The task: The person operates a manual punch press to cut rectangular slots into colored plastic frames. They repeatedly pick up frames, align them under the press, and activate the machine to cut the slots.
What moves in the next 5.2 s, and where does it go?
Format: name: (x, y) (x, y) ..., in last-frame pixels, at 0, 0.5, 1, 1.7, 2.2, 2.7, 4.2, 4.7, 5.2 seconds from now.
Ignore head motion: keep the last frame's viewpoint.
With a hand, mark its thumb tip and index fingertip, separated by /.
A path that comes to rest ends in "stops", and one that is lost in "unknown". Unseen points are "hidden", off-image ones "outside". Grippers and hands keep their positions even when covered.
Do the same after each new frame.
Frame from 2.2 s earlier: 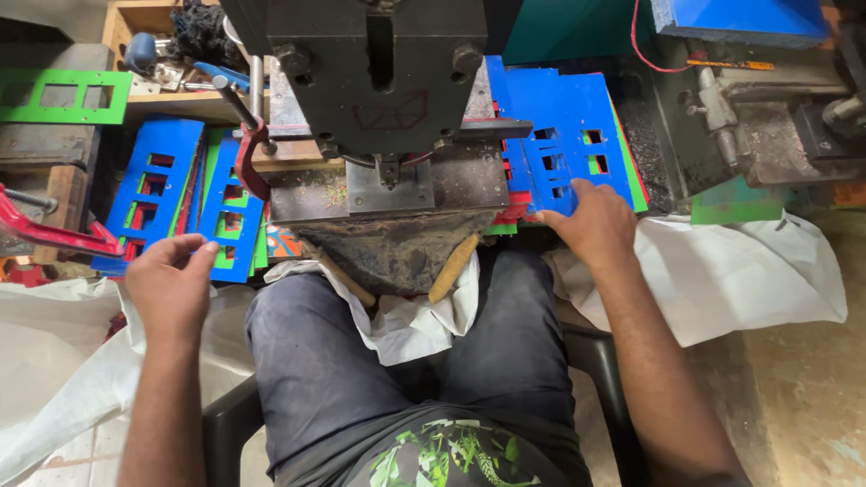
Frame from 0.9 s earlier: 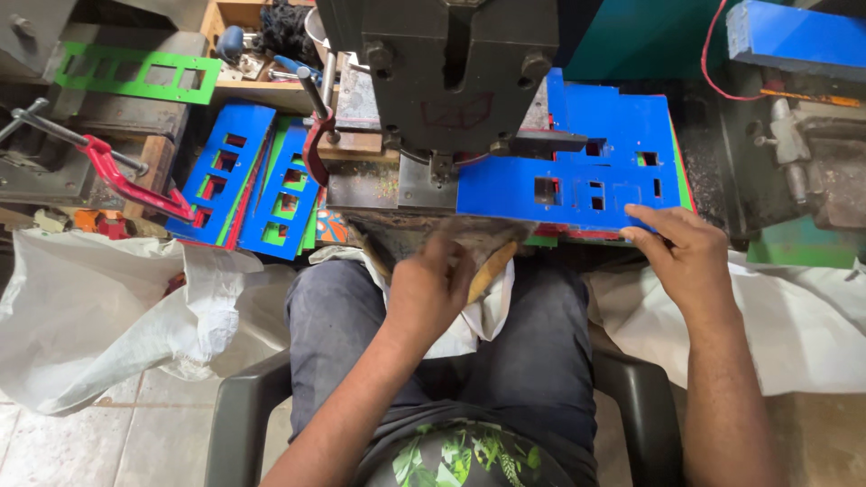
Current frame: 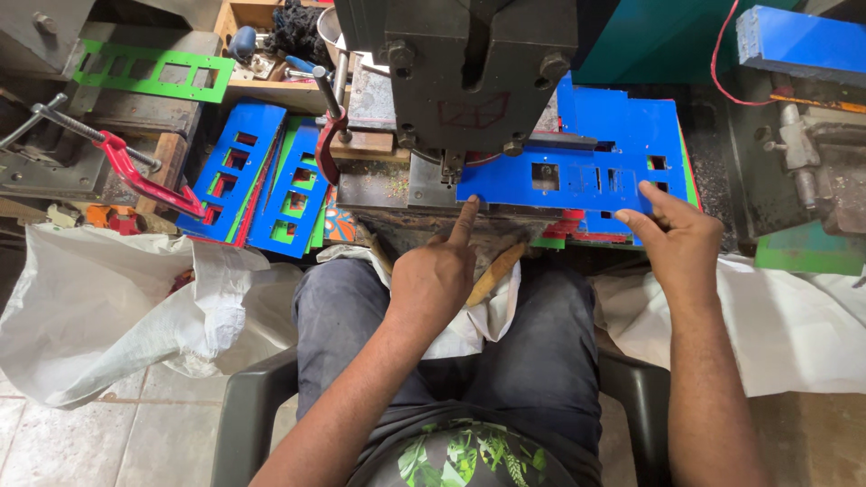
blue slotted plastic frame: (548, 180) (499, 175) (488, 177) (466, 182) (462, 178) (456, 176) (484, 169) stops
left hand: (472, 254)/(470, 197) (408, 247)/(409, 187) (398, 252)/(396, 195) (400, 259)/(401, 202) (393, 257)/(394, 201) (392, 254)/(393, 200) (380, 237)/(376, 201) (289, 240)/(285, 235) (331, 232)/(318, 221)
right hand: (621, 216)/(644, 184) (562, 208)/(586, 178) (548, 211)/(572, 183) (545, 217)/(576, 188) (538, 217)/(568, 187) (537, 214)/(565, 185) (566, 180)/(578, 158) stops

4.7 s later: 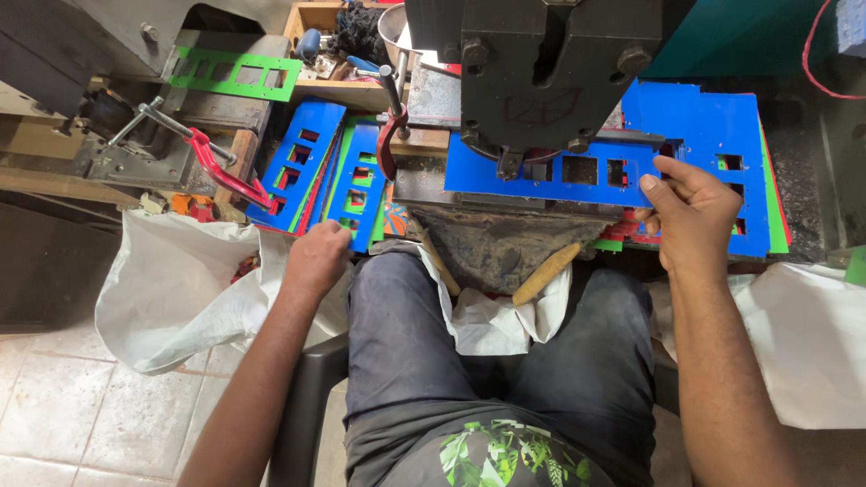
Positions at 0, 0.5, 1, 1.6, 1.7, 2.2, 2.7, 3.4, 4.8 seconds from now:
blue slotted plastic frame: (549, 169) (545, 170) (547, 171) (548, 189) (546, 232) (358, 245) (354, 182) stops
blue slotted plastic frame: (668, 152) (668, 152) (668, 152) (668, 152) (668, 152) (668, 152) (668, 152) (684, 161) (677, 241)
left hand: (355, 240)/(351, 235) (395, 234)/(383, 222) (453, 172)/(454, 195) (453, 192)/(452, 221) (441, 232)/(443, 251) (300, 248)/(287, 237) (352, 244)/(333, 209) (373, 211)/(357, 184) (577, 258)/(578, 226)
right hand: (646, 181)/(654, 161) (644, 182)/(651, 163) (641, 174)/(650, 155) (642, 197)/(648, 181) (645, 244)/(646, 218) (384, 290)/(381, 291) (452, 367)/(431, 330) (676, 241)/(701, 226) (760, 293)/(771, 268)

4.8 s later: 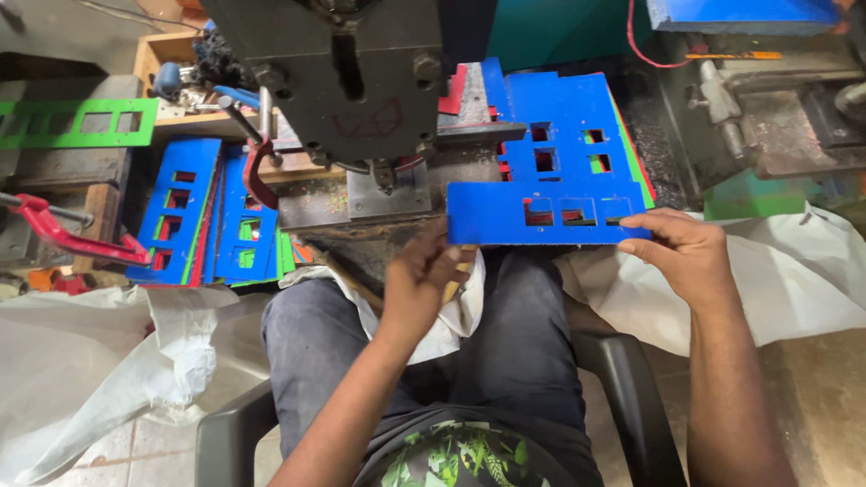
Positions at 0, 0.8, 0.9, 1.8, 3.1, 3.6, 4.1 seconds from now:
blue slotted plastic frame: (548, 214) (510, 176) (507, 170) (472, 168) (417, 176) stops
left hand: (457, 248)/(455, 218) (448, 247)/(438, 193) (444, 248)/(433, 192) (408, 258)/(388, 201) (343, 262)/(331, 207) (343, 262)/(329, 207) (336, 264)/(326, 206)
right hand: (623, 246)/(627, 222) (581, 201)/(582, 181) (577, 195)/(580, 172) (540, 194)/(547, 167) (484, 199)/(505, 159) (481, 199)/(497, 164) (476, 199)/(487, 162)

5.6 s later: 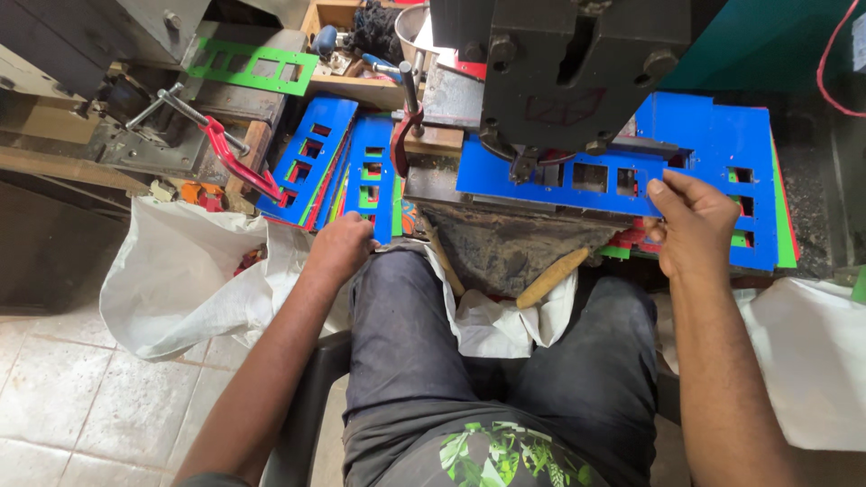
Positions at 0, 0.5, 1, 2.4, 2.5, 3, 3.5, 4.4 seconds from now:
blue slotted plastic frame: (560, 176) (560, 175) (560, 173) (547, 237) (525, 281) (347, 186) (340, 164) (368, 187)
left hand: (388, 238)/(377, 228) (399, 208)/(393, 202) (462, 168)/(462, 177) (444, 228)/(443, 237) (418, 258)/(419, 263) (299, 223)/(296, 215) (374, 197)/(346, 173) (405, 195)/(394, 177)
right hand: (653, 186)/(657, 173) (660, 156)/(650, 165) (660, 150)/(648, 164) (645, 235)/(636, 222) (620, 294)/(614, 295) (356, 230)/(350, 243) (425, 327)/(416, 315) (763, 227)/(788, 222)

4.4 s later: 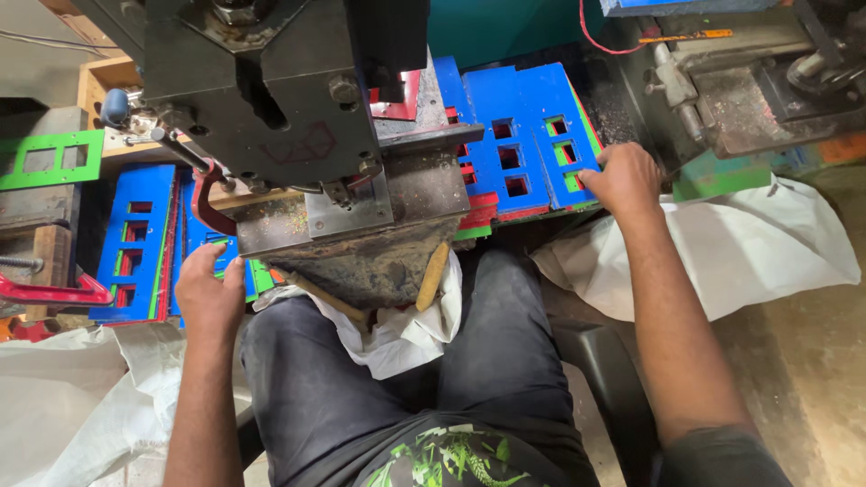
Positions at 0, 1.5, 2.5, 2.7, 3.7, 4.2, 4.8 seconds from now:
blue slotted plastic frame: (559, 135) (474, 178) (461, 170) (460, 169) (391, 184) stops
left hand: (241, 250)/(223, 236) (383, 225)/(399, 234) (377, 267)/(361, 215) (378, 267)/(361, 216) (301, 289)/(282, 234) (296, 287)/(278, 236) (293, 286)/(278, 237)
right hand: (578, 170)/(594, 159) (549, 200)/(553, 172) (525, 191)/(533, 164) (525, 192)/(533, 167) (449, 207)/(455, 185) (441, 207)/(446, 187) (441, 208)/(446, 189)

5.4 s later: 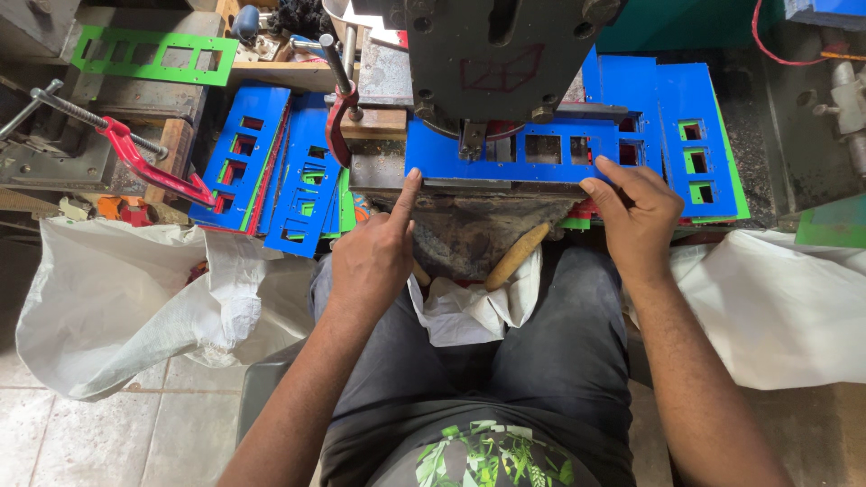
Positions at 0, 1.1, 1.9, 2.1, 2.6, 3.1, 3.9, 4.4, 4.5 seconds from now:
blue slotted plastic frame: (514, 150) (512, 151) (516, 144) (516, 135) (519, 132) (519, 133) (503, 232) (301, 213) (277, 168)
left hand: (410, 229)/(413, 171) (410, 230)/(413, 172) (396, 168)/(393, 171) (404, 147)/(406, 163) (407, 138)/(412, 161) (408, 141)/(412, 164) (383, 226)/(386, 245) (240, 160)/(227, 137) (236, 154)/(218, 135)
right hand: (585, 184)/(598, 161) (584, 184)/(597, 163) (621, 150)/(617, 141) (624, 140)/(618, 140) (624, 132)/(618, 136) (622, 134)/(620, 130) (605, 255)/(597, 239) (330, 280)/(333, 293) (280, 241)/(293, 266)

